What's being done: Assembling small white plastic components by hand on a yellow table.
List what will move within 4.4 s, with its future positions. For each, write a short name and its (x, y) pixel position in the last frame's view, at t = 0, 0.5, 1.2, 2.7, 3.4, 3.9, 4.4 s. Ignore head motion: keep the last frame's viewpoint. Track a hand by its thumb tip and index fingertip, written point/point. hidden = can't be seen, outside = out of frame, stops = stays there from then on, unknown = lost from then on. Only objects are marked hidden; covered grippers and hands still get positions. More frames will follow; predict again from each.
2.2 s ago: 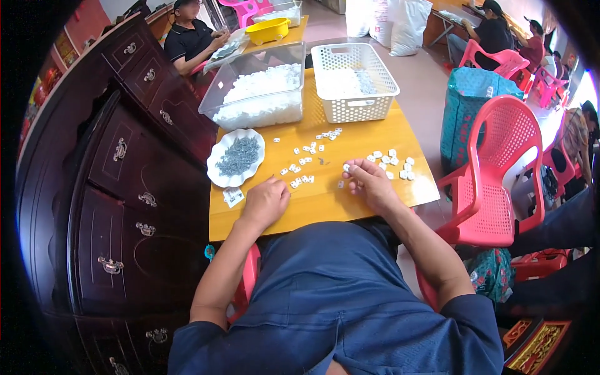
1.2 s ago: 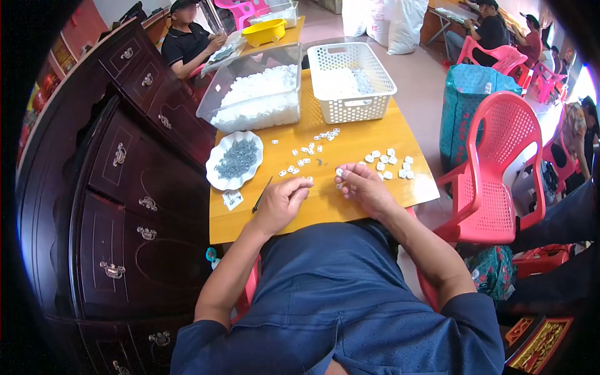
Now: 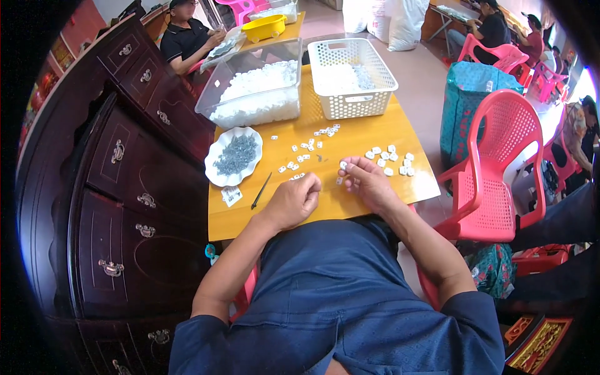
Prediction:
small white plastic housing: (343, 165) (341, 167) (341, 168) (334, 175) stops
thin wooden toothpick: hidden (327, 198) hidden (325, 183) stops
right hand: (348, 165)/(342, 163) (347, 166)/(342, 164) (346, 167)/(341, 165) (338, 173)/(335, 173) stops

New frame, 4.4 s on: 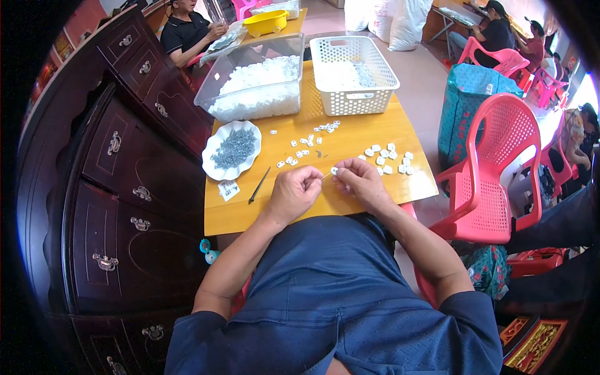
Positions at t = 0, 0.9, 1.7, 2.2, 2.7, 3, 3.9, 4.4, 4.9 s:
small white plastic housing: (335, 171) (335, 171) (335, 171) (332, 175) (335, 172) (335, 171) (327, 184) (325, 187) (324, 191)
left hand: (318, 181)/(319, 178) (320, 179)/(322, 175) (322, 179)/(324, 176) (321, 181)/(324, 180) (324, 184)/(325, 183) (323, 187)/(325, 186) (327, 189)/(326, 177) stops
right hand: (339, 170)/(336, 170) (339, 171)/(336, 170) (340, 171)/(337, 171) (337, 174)/(335, 174) (338, 170)/(337, 170) (340, 169)/(337, 169) (333, 183)/(331, 182) (332, 185)/(333, 180) (339, 175)/(342, 171)

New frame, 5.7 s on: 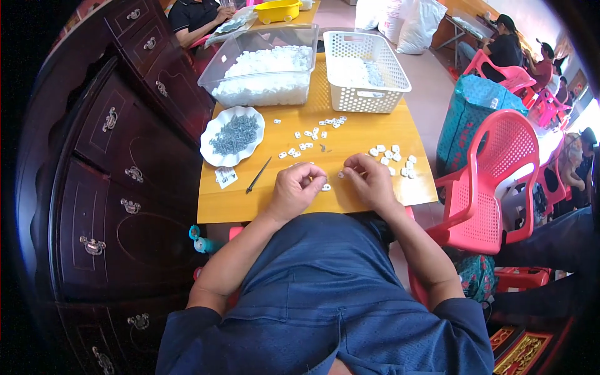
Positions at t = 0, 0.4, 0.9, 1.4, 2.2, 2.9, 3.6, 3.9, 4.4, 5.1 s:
small clear plastic insert: (341, 174) hidden hidden hidden hidden (328, 181) (328, 182) (328, 181) (328, 182) (332, 178)
right hand: (347, 170)/(348, 166) (341, 173)/(344, 167) (341, 172)/(349, 169) (340, 173)/(350, 170) (339, 177)/(342, 171) (333, 181)/(330, 176) (332, 182)/(332, 176) (333, 181)/(332, 175) (332, 181)/(333, 175) (336, 176)/(340, 171)

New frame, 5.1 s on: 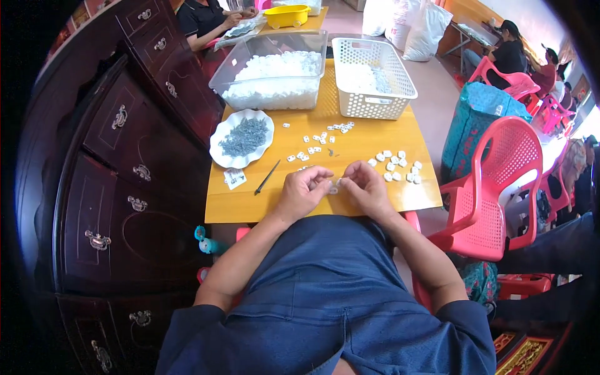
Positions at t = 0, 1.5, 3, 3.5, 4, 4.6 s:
small clear plastic insert: (339, 182) (353, 168) (338, 185) (338, 186) hidden hidden
left hand: (328, 182)/(329, 179) (348, 204)/(346, 199) (324, 179)/(329, 173) (327, 181)/(331, 177) (331, 184)/(334, 182) (332, 183)/(334, 181)
right hand: (343, 180)/(347, 176) (357, 167)/(361, 164) (342, 183)/(345, 178) stops

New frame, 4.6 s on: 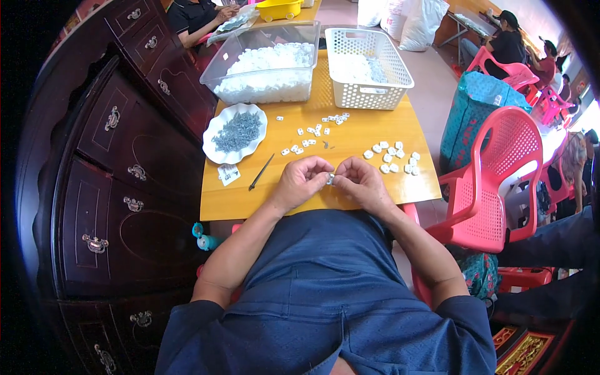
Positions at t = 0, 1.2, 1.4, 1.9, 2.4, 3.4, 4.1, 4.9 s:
small white plastic housing: (330, 179) (332, 173) (332, 173) (331, 174) (330, 175) (329, 176) (330, 176) (375, 168)
left hand: (328, 176)/(331, 173) (333, 181)/(333, 165) (333, 181)/(333, 164) (333, 182)/(332, 166) (334, 182)/(331, 169) (333, 182)/(331, 170) (333, 181)/(333, 170) (374, 176)/(375, 164)
right hand: (336, 179)/(339, 174) (339, 168)/(338, 166) (339, 168)/(338, 167) (338, 169)/(337, 168) (338, 169)/(337, 167) (338, 170)/(336, 169) (338, 170)/(338, 168) (450, 144)/(440, 142)

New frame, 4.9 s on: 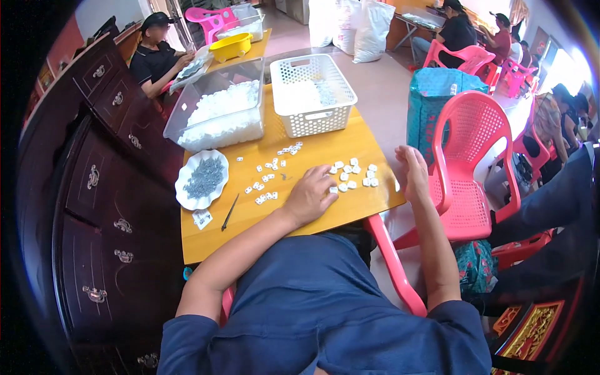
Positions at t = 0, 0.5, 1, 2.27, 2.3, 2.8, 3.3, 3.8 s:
bunch of assembled white plastic pieces: (354, 174) (367, 177) (389, 179) (389, 176) (389, 176) (390, 180) (396, 186) (390, 80)
left hand: (335, 197)/(333, 185) (371, 193)/(372, 158) (389, 176)/(399, 161) (386, 184)/(389, 170) (386, 183)/(390, 169) (387, 176)/(393, 167) (387, 179)/(391, 169) (389, 184)/(391, 171)
right hand: (406, 147)/(397, 148) (404, 154)/(384, 152) (398, 156)/(381, 154) (396, 161)/(384, 159) (395, 162)/(384, 159) (393, 165)/(383, 163) (398, 174)/(392, 172) (396, 67)/(384, 68)

